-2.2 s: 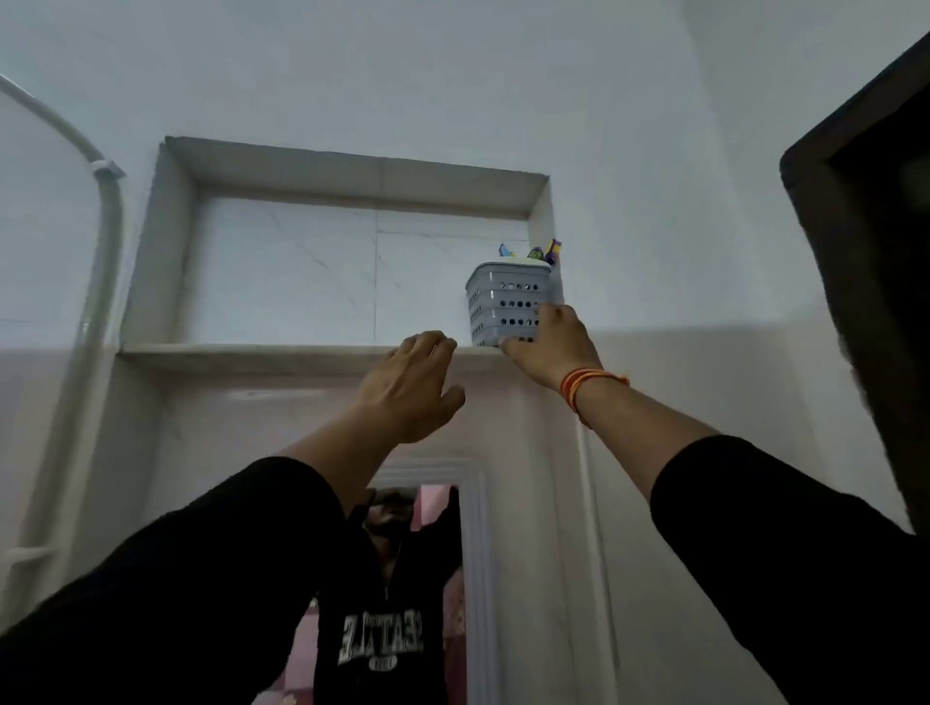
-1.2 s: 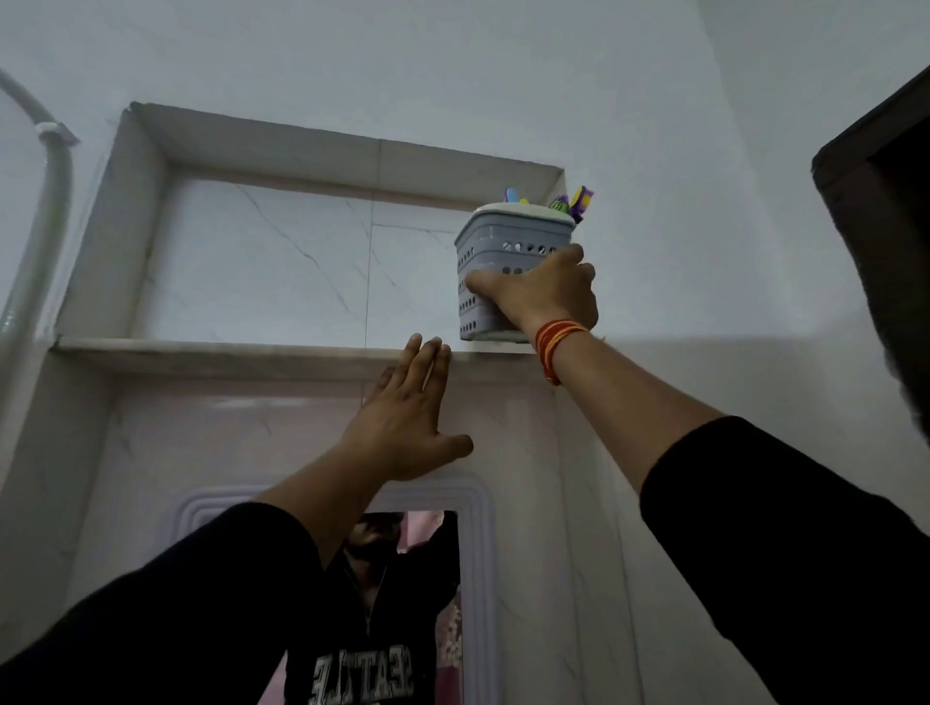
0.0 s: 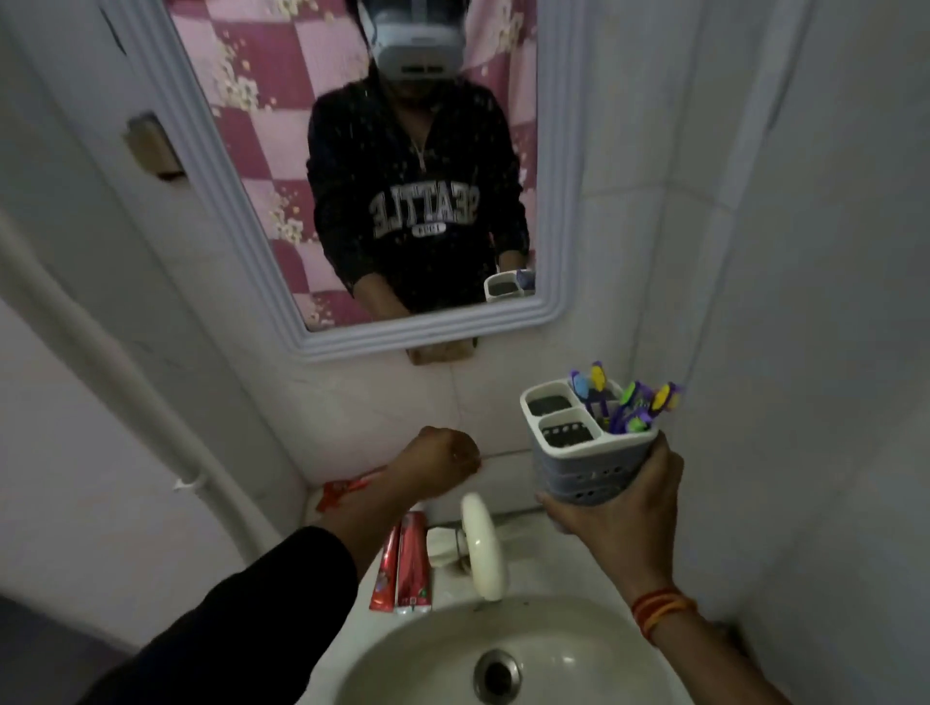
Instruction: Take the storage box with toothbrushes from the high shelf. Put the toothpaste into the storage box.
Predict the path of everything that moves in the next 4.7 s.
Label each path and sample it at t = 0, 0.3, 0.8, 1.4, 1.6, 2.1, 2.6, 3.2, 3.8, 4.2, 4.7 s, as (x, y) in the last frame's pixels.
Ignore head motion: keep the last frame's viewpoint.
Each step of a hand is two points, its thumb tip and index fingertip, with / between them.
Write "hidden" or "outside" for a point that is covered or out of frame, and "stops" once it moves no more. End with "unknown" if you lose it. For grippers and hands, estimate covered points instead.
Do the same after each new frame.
grey toothbrush storage box: (589, 443) (571, 508) (562, 531) stops
flattened red toothpaste tube: hidden (459, 462) (471, 460) (525, 456) (549, 480) (569, 485) stops
small red toothpaste tube: hidden (379, 489) (379, 489) hidden hidden hidden (486, 449) (544, 476) hidden hidden hidden
large red toothpaste tube with white cap: (414, 560) (414, 560) (414, 560) (414, 560) (414, 560) (414, 560) (414, 560) (414, 560) (414, 560) (414, 559) (487, 473)
left hand: (470, 471)/(471, 469) (457, 488)/(469, 463) (469, 463)/(461, 460) (551, 455)/(543, 432) (571, 473)/(575, 458) (433, 478)/(425, 469) (491, 458)/(499, 435) (566, 484)/(566, 466) (420, 507)/(405, 498) (443, 506)/(418, 496) (522, 491)/(538, 459)
right hand: (539, 502)/(639, 430) (523, 570)/(611, 503) (527, 598)/(601, 537) (536, 594)/(589, 534) (537, 592)/(588, 529) (537, 596)/(587, 532) (539, 595)/(588, 534) (541, 588)/(585, 530) stops

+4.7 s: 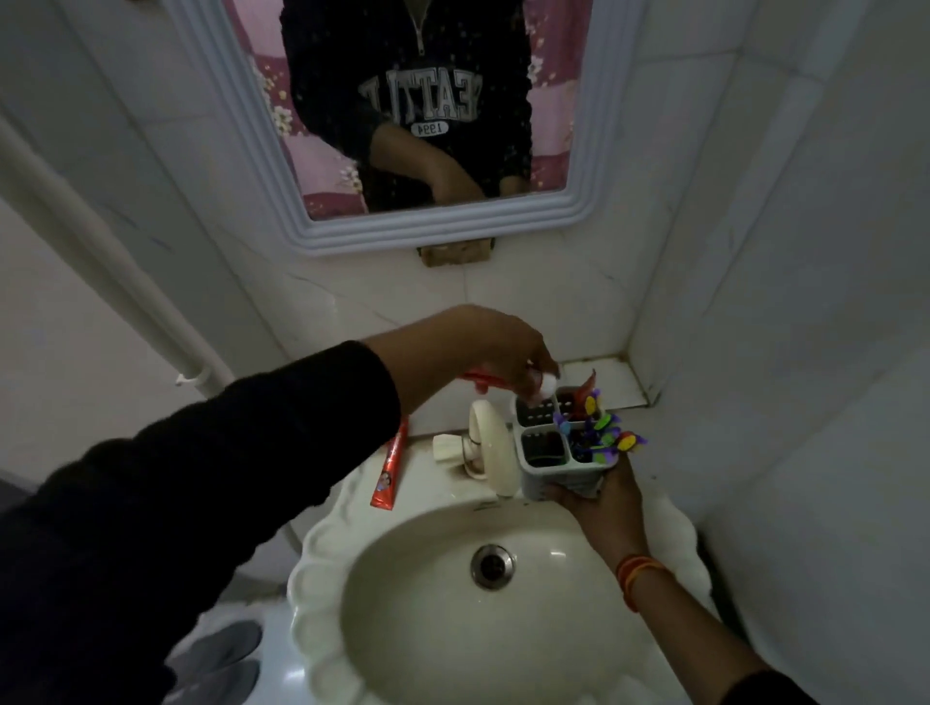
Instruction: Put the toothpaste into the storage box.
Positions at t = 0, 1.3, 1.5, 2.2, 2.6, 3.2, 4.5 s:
large red toothpaste tube with white cap: (501, 379) (538, 442) stops
slim red toothpaste tube: (391, 467) (391, 467) (392, 490) (541, 405) (550, 411) (560, 444) (563, 448)
small red toothpaste tube: (345, 416) (345, 416) (345, 416) hidden hidden hidden (407, 403)
left hand: (537, 397)/(552, 369) (417, 428)/(407, 420) (408, 433)/(404, 425) (551, 409)/(559, 396) (561, 414)/(563, 397) (571, 437)/(566, 395) (411, 413)/(407, 392)

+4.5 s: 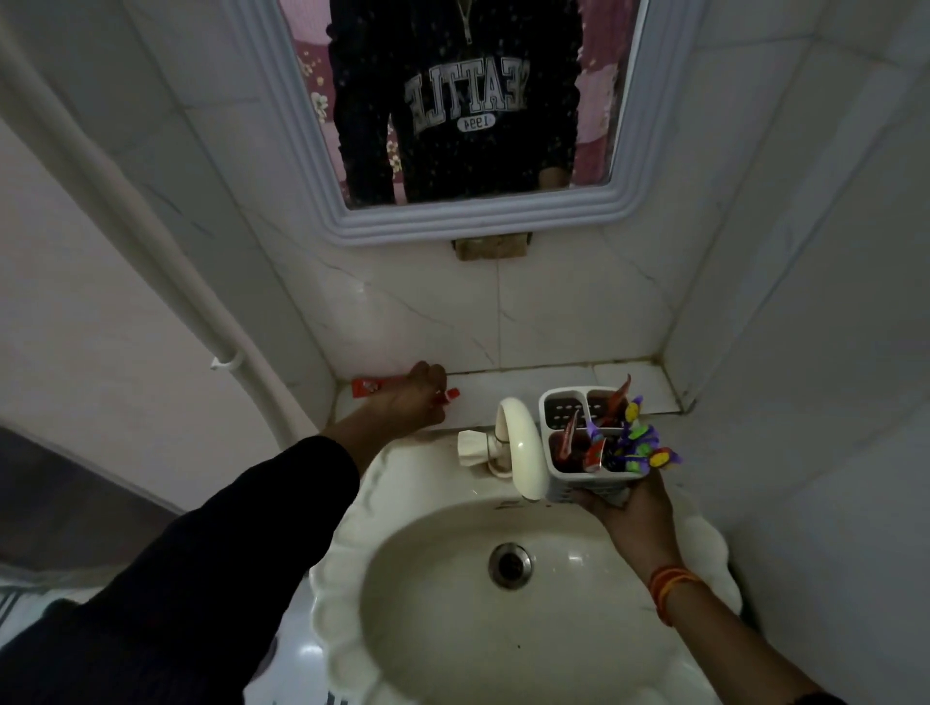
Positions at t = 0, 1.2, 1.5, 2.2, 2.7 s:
small red toothpaste tube: (433, 397) (560, 417) stops
narrow red toothpaste tube with red cap: (378, 385) (373, 384) (372, 384) (548, 372) (571, 406)
left hand: (437, 408)/(434, 386) (440, 382)/(444, 363) (411, 395)/(418, 380) (546, 376)/(540, 363) (588, 362)/(561, 369)

